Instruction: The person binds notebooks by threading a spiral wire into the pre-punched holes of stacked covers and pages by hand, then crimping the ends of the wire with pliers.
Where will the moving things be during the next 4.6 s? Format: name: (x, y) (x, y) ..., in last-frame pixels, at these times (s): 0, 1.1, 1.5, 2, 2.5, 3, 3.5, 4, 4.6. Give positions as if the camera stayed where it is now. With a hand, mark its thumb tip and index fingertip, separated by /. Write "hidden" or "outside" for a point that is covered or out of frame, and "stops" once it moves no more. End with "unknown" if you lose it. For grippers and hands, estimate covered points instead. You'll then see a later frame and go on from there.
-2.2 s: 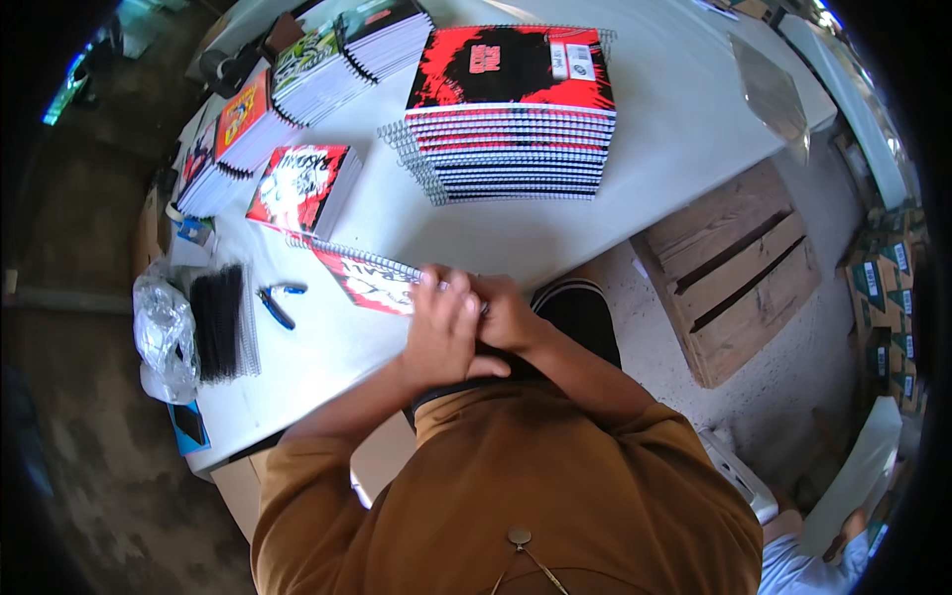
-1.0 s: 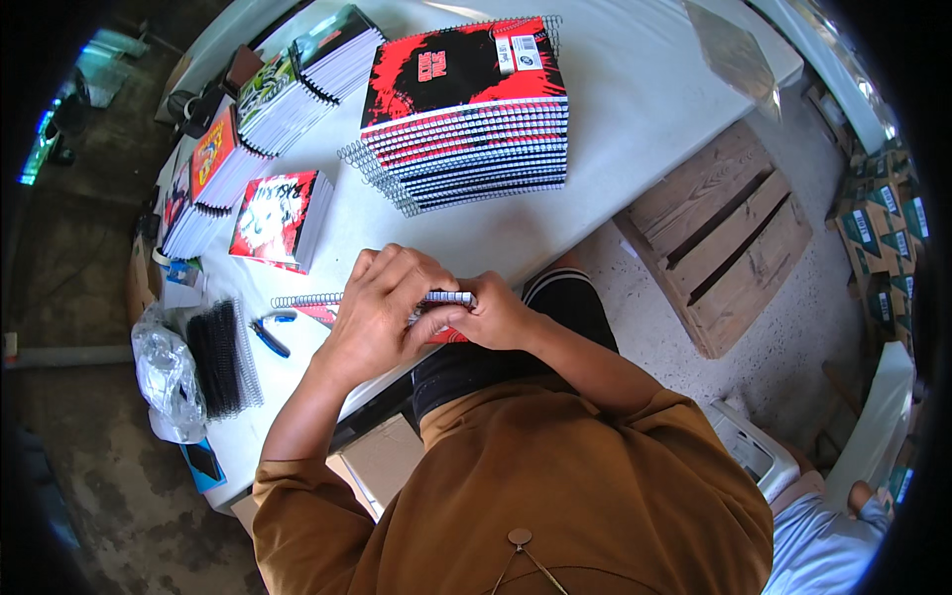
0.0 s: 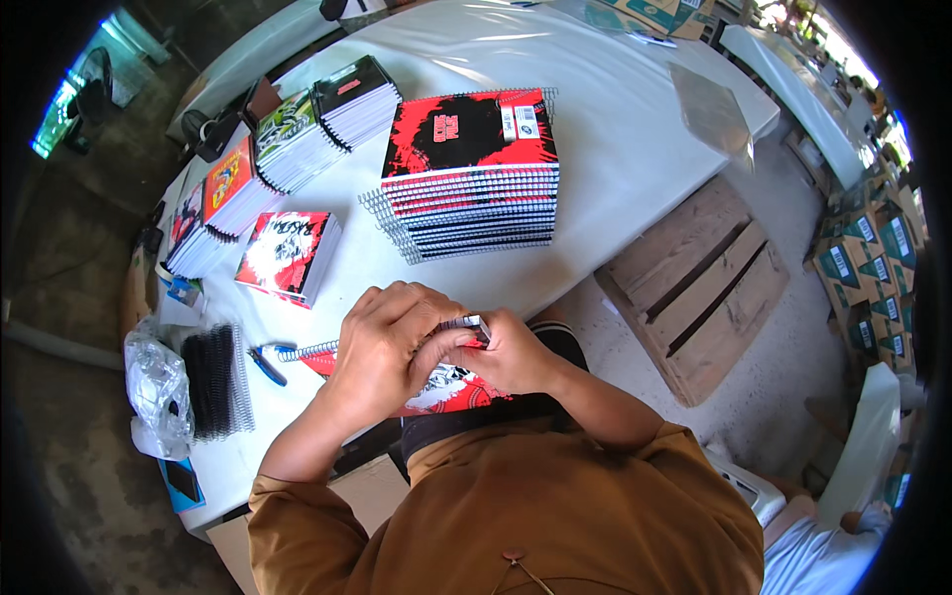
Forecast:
red and black baseball notebook: (416, 375) (454, 76) (466, 131) stops
red and black baseball notebook: (283, 251) (283, 251) (283, 251) (279, 246) (209, 246) (287, 250) (294, 256) (367, 329) (397, 333)
black spiral wire: (379, 336) (456, 124) (465, 174) hidden hidden hidden hidden hidden hidden
left hand: (461, 338)/(452, 317) (369, 143)/(369, 114) (370, 152)/(384, 170) (309, 235)/(293, 226) (224, 303)/(210, 283) (312, 282)/(306, 268) (320, 294)/(317, 283) (322, 359)/(299, 330) (368, 358)/(369, 346)
right hand: (442, 353)/(435, 334) (564, 138)/(545, 116) (550, 148)/(543, 129) (561, 215)/(589, 177) (427, 325)/(425, 296) (419, 350)/(412, 313) (424, 333)/(418, 301) (425, 318)/(422, 305) (436, 327)/(434, 301)

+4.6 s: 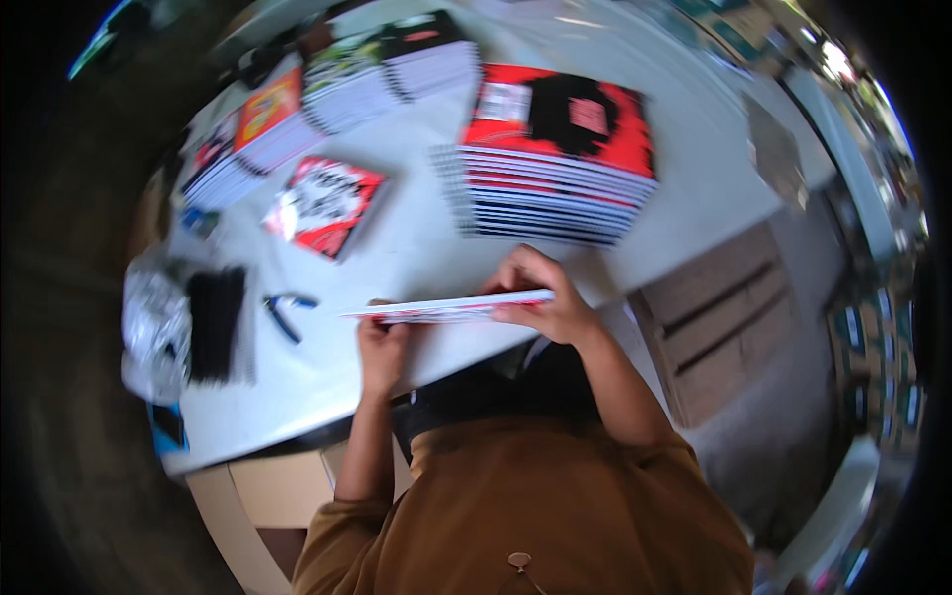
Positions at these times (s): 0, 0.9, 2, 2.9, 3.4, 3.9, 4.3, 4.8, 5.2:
red and black baseball notebook: (449, 309) (441, 300) (456, 321) (477, 321) (475, 322) (473, 325) (449, 336) (474, 330) (468, 344)
black spiral wire: hidden (360, 272) (309, 343) (338, 288) (323, 291) (333, 294) (333, 295) (376, 287) (369, 310)
left hand: (401, 324)/(405, 312) (355, 278)/(365, 289) (368, 293)/(381, 295) (376, 298)/(374, 272) (374, 303)/(371, 280) (387, 315)/(388, 280) (430, 338)/(345, 282) (470, 391)/(434, 327) (462, 382)/(403, 318)
right hand: (497, 313)/(501, 284) (528, 285)/(522, 264) (534, 305)/(520, 290) (521, 311)/(508, 290) (519, 315)/(506, 293) (526, 322)/(510, 299) (517, 328)/(502, 310) (515, 338)/(499, 315) (501, 345)/(483, 324)

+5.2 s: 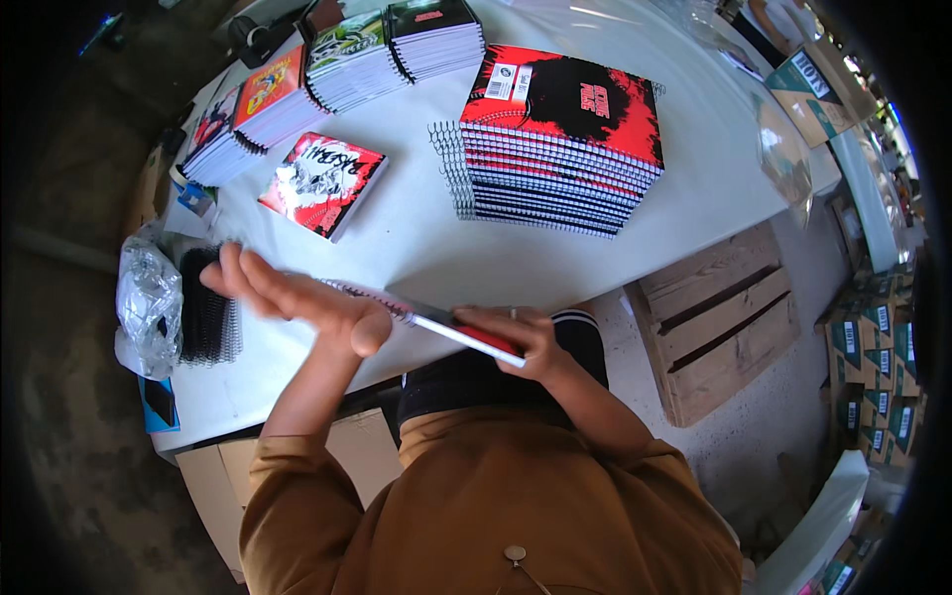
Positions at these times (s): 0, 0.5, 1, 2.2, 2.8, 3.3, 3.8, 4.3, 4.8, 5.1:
red and black baseball notebook: (454, 327) (459, 317) (447, 299) (429, 292) (410, 286) (415, 328) outside (570, 97) stops
red and black baseball notebook: (321, 181) (321, 181) (321, 181) (321, 181) (321, 181) (321, 181) (321, 181) (321, 181) (360, 234) (382, 265)
black spiral wire: (357, 292) (340, 273) (332, 244) (389, 262) (412, 263) (400, 307) hidden hidden hidden hidden
left hand: (451, 367)/(390, 300) (475, 338)/(437, 261) (448, 188)/(433, 192) (496, 389)/(478, 326) (530, 368)/(506, 270) (501, 330)/(504, 304) (516, 83)/(522, 50) (467, 89)/(443, 88) (379, 279)/(383, 261) (409, 301)/(408, 299)
right hand: (491, 331)/(472, 308) (481, 321)/(470, 295) (479, 309)/(470, 291) (473, 323)/(456, 289) (467, 321)/(462, 293) (474, 326)/(465, 304) (654, 143)/(693, 132) (654, 145)/(656, 129) (504, 279)/(501, 246) (507, 273)/(494, 252)

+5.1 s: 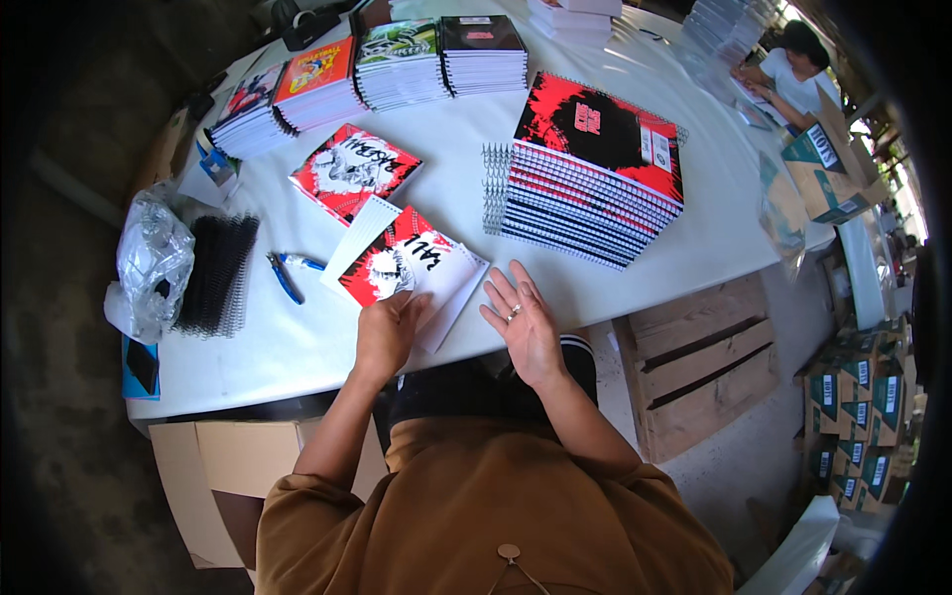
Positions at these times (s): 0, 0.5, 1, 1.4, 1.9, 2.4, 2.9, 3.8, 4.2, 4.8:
red and black baseball notebook: (402, 265) (405, 262) (381, 255) (381, 254) (396, 298) (437, 296) (448, 283) (457, 283) (466, 287) (462, 291)
black spiral wire: hidden hidden hidden hidden hidden hidden (249, 256) (321, 288) (371, 262) (353, 250)
left hand: (423, 304)/(421, 302) (436, 303)/(426, 301) (367, 288)/(380, 309) (362, 293)/(374, 316) (334, 310)/(307, 274) (310, 271)/(306, 249) (252, 232)/(249, 233) (342, 232)/(342, 281) (363, 255)/(359, 274) (377, 265)/(376, 238)
right hand: (523, 288)/(509, 268) (505, 289)/(512, 260) (469, 281)/(470, 250) (469, 261)/(466, 243) (462, 302)/(461, 277) (497, 305)/(483, 280) (504, 287)/(496, 267) (515, 288)/(502, 268) (522, 296)/(511, 275) (513, 306)/(500, 282)

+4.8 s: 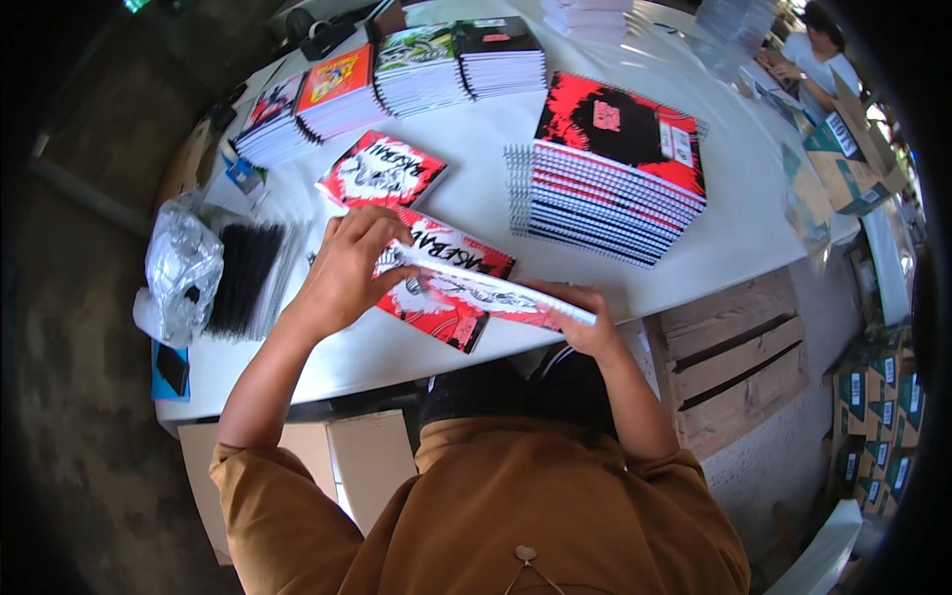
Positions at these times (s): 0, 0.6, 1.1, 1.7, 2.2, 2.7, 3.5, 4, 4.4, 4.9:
red and black baseball notebook: (488, 293) (478, 294) (483, 296) (486, 299) (489, 313) (483, 309) (473, 329) (490, 303) stops
black spiral wire: (379, 256) (379, 259) (368, 260) (362, 259) (346, 276) (350, 272) (343, 276) (366, 273) (379, 274) (381, 271)
left hand: (403, 269)/(401, 243) (390, 284)/(391, 258) (385, 280)/(387, 262) (401, 277)/(401, 259) (407, 284)/(402, 263) (393, 282)/(398, 252) (445, 330)/(385, 284) (421, 291)/(411, 271) (417, 282)/(416, 257) (418, 279)/(415, 256)
right hand: (540, 307)/(526, 283) (531, 317)/(517, 290) (533, 315)/(520, 288) (538, 319)/(522, 296) (545, 319)/(523, 300) (536, 322)/(517, 299) (516, 343)/(504, 317) (536, 314)/(524, 293) (531, 311)/(518, 291) (524, 318)/(513, 296)

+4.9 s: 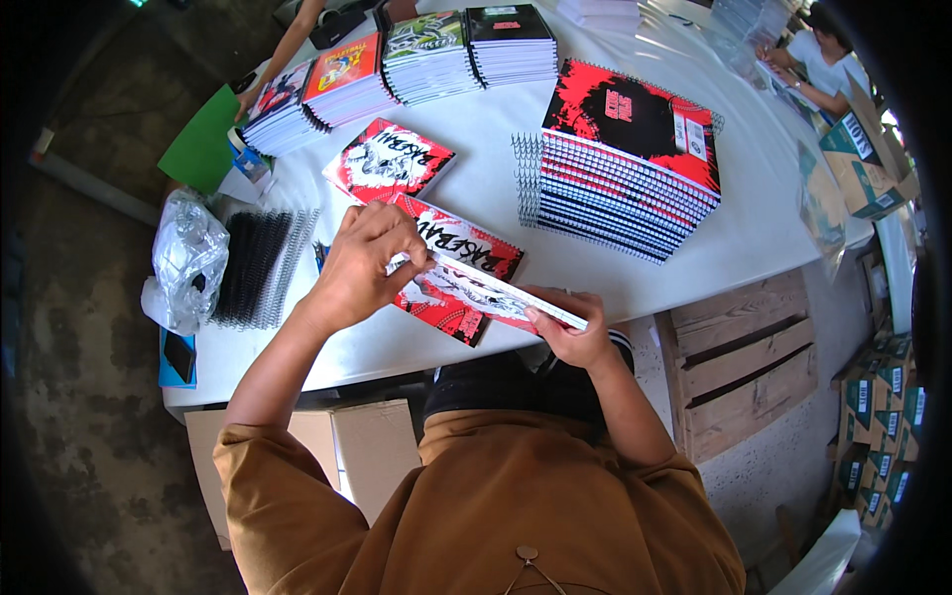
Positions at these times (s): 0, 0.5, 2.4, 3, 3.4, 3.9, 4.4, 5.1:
red and black baseball notebook: (494, 293) (489, 298) (489, 313) (496, 326) (486, 328) (485, 295) (465, 275) (580, 257)
black spiral wire: (387, 259) (379, 260) (375, 253) (404, 272) (405, 270) (438, 256) (458, 248) (602, 209)
left hand: (424, 267)/(422, 244) (421, 276)/(417, 257) (463, 372)/(449, 297) (488, 388)/(485, 328) (511, 382)/(494, 304) (520, 371)/(520, 316) (557, 327)/(557, 279) (531, 198)/(531, 156)
right hand: (531, 311)/(520, 287) (522, 311)/(514, 283) (518, 321)/(506, 295) (516, 331)/(504, 302) (507, 331)/(501, 297) (507, 325)/(507, 286) (511, 307)/(514, 292) (637, 249)/(644, 227)

